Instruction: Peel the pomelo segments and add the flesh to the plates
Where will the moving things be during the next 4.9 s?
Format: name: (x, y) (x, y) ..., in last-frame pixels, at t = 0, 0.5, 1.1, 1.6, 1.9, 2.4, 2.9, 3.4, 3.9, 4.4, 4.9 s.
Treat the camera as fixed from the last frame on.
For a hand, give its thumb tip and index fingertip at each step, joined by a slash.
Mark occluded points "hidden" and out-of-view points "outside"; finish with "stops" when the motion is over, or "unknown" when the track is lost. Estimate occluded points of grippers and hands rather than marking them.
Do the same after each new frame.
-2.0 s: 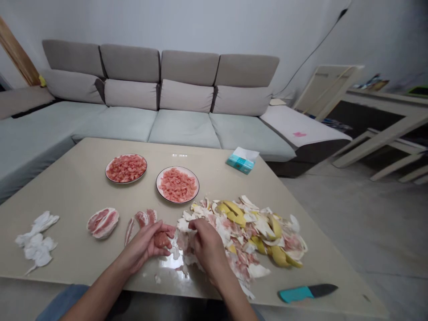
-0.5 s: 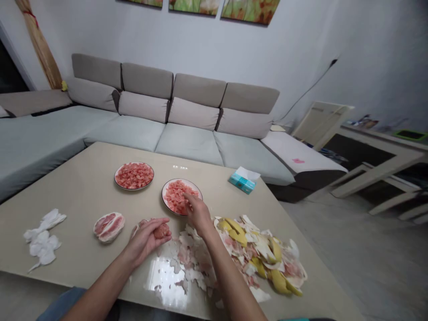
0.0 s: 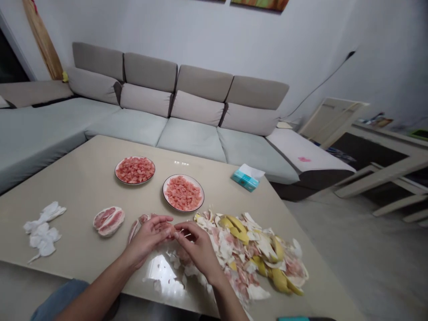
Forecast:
peeled pink pomelo flesh chunk: (170, 232) (173, 233) (175, 240) (174, 243) (176, 244) (176, 244) (176, 244) (176, 244) (174, 243) (175, 239) (177, 239)
left hand: (173, 228)/(173, 219) (175, 234)/(174, 226) (177, 244)/(179, 239) (177, 247)/(180, 241) (177, 249)/(181, 239) (179, 250)/(180, 240) (179, 252)/(181, 241) (179, 250)/(180, 240) (177, 248)/(179, 237) (176, 243)/(181, 234) (182, 245)/(179, 238)
right hand: (175, 232)/(172, 230) (178, 236)/(175, 232) (184, 241)/(179, 243) (181, 244)/(179, 247) (184, 245)/(181, 249) (185, 246)/(181, 249) (187, 249)/(182, 250) (186, 246)/(183, 249) (190, 245)/(188, 251) (181, 248)/(180, 236) (182, 240)/(181, 243)

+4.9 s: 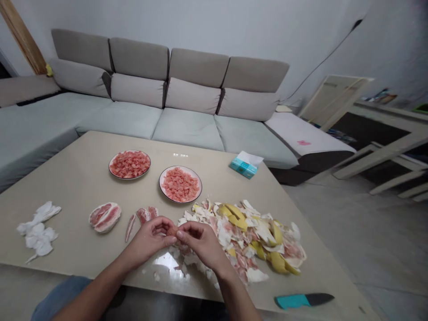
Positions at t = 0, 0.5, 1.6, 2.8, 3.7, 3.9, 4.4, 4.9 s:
peeled pink pomelo flesh chunk: (173, 232) (171, 230) (164, 222) (160, 217) (165, 223) (165, 224) (162, 222) (164, 225)
left hand: (177, 238)/(175, 230) (174, 237)/(174, 230) (168, 224)/(171, 215) (161, 215)/(162, 211) (165, 218)/(169, 215) (165, 220)/(170, 216) (163, 216)/(168, 217) (168, 224)/(168, 223)
right hand: (177, 232)/(177, 235) (181, 226)/(180, 234) (183, 200)/(184, 198) (178, 205)/(176, 207) (168, 222)/(168, 226) (169, 223)/(169, 230) (172, 223)/(172, 228) (168, 227)/(167, 226)

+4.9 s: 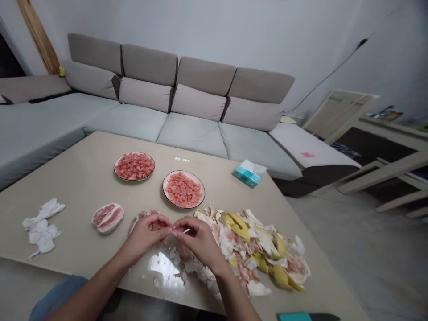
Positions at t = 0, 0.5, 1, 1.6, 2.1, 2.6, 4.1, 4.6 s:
peeled pink pomelo flesh chunk: (169, 229) (170, 229) (170, 206) (172, 206) (174, 225) (174, 228) (184, 224) (178, 228)
left hand: (172, 229)/(172, 228) (173, 227)/(171, 227) (175, 205)/(173, 203) (169, 194)/(179, 198) (179, 227)/(180, 222) (180, 231)/(179, 225) (188, 226)/(186, 222) (181, 228)/(179, 225)
right hand: (172, 232)/(172, 230) (174, 227)/(173, 230) (191, 202)/(189, 206) (179, 222)/(178, 210) (180, 228)/(178, 226) (180, 228)/(178, 229) (189, 221)/(185, 221) (179, 232)/(179, 227)

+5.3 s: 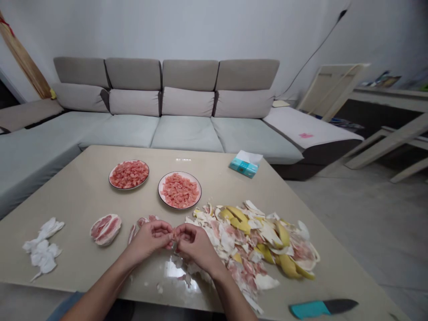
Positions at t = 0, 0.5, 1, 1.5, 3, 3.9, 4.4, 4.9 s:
peeled pink pomelo flesh chunk: (173, 235) (169, 235) (166, 224) (166, 225) (152, 213) (153, 215) (153, 215) (152, 200)
left hand: (176, 235)/(175, 235) (171, 233)/(171, 234) (165, 224)/(169, 220) (166, 225)/(167, 225) (152, 214)/(155, 210) (155, 218)/(156, 210) (151, 215)/(153, 212) (154, 196)/(156, 198)
right hand: (173, 241)/(173, 237) (179, 235)/(180, 238) (182, 206)/(182, 198) (169, 228)/(166, 223) (159, 206)/(160, 206) (156, 218)/(154, 219) (163, 210)/(166, 218) (169, 242)/(164, 244)

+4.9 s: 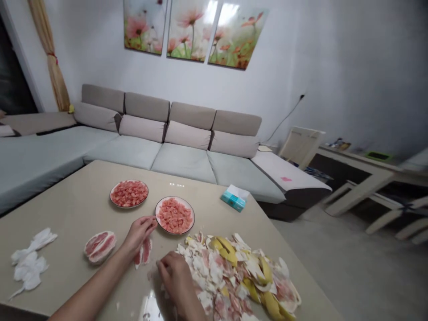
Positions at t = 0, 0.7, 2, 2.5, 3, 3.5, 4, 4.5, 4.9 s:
peeled pink pomelo flesh chunk: (153, 219) (168, 211) hidden hidden hidden hidden hidden hidden hidden
pomelo segment with white membrane: (138, 258) (138, 258) (135, 254) (138, 251) (153, 257) (174, 267) (164, 274) (168, 277) (158, 271)
left hand: (156, 216)/(157, 218) (171, 208)/(170, 205) (136, 253)/(137, 244) (143, 251)/(143, 243) (153, 267)/(153, 255) (170, 274)/(171, 262) (168, 277)/(170, 269) (166, 274)/(170, 270) (155, 264)/(157, 260)
right hand: (164, 264)/(159, 266) (168, 271)/(162, 268) (152, 270)/(157, 260) (177, 262)/(169, 254) (155, 265)/(154, 257) (182, 262)/(179, 251) (172, 269)/(168, 265) (175, 279)/(173, 280) (183, 268)/(183, 275)

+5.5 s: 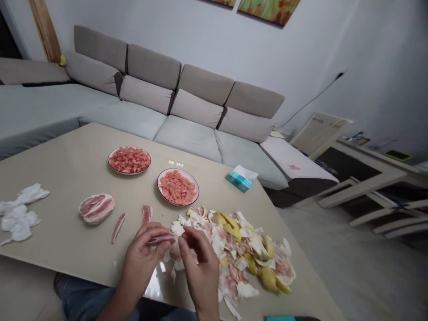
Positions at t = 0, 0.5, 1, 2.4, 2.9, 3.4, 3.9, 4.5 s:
pomelo segment with white membrane: (163, 240) (163, 234) (161, 237) (164, 234) (164, 232) (184, 227) (187, 227) (192, 237)
left hand: (169, 241)/(168, 235) (160, 233)/(151, 217) (161, 231)/(160, 216) (166, 236)/(157, 214) (166, 236)/(157, 214) (184, 232)/(182, 218) (190, 232)/(186, 214) (193, 236)/(192, 223)
right hand: (184, 240)/(182, 232) (180, 246)/(174, 240) (177, 255)/(170, 259) (179, 248)/(179, 234) (185, 246)/(179, 242) (221, 249)/(217, 249) (221, 249)/(217, 242) (216, 248)/(212, 248)

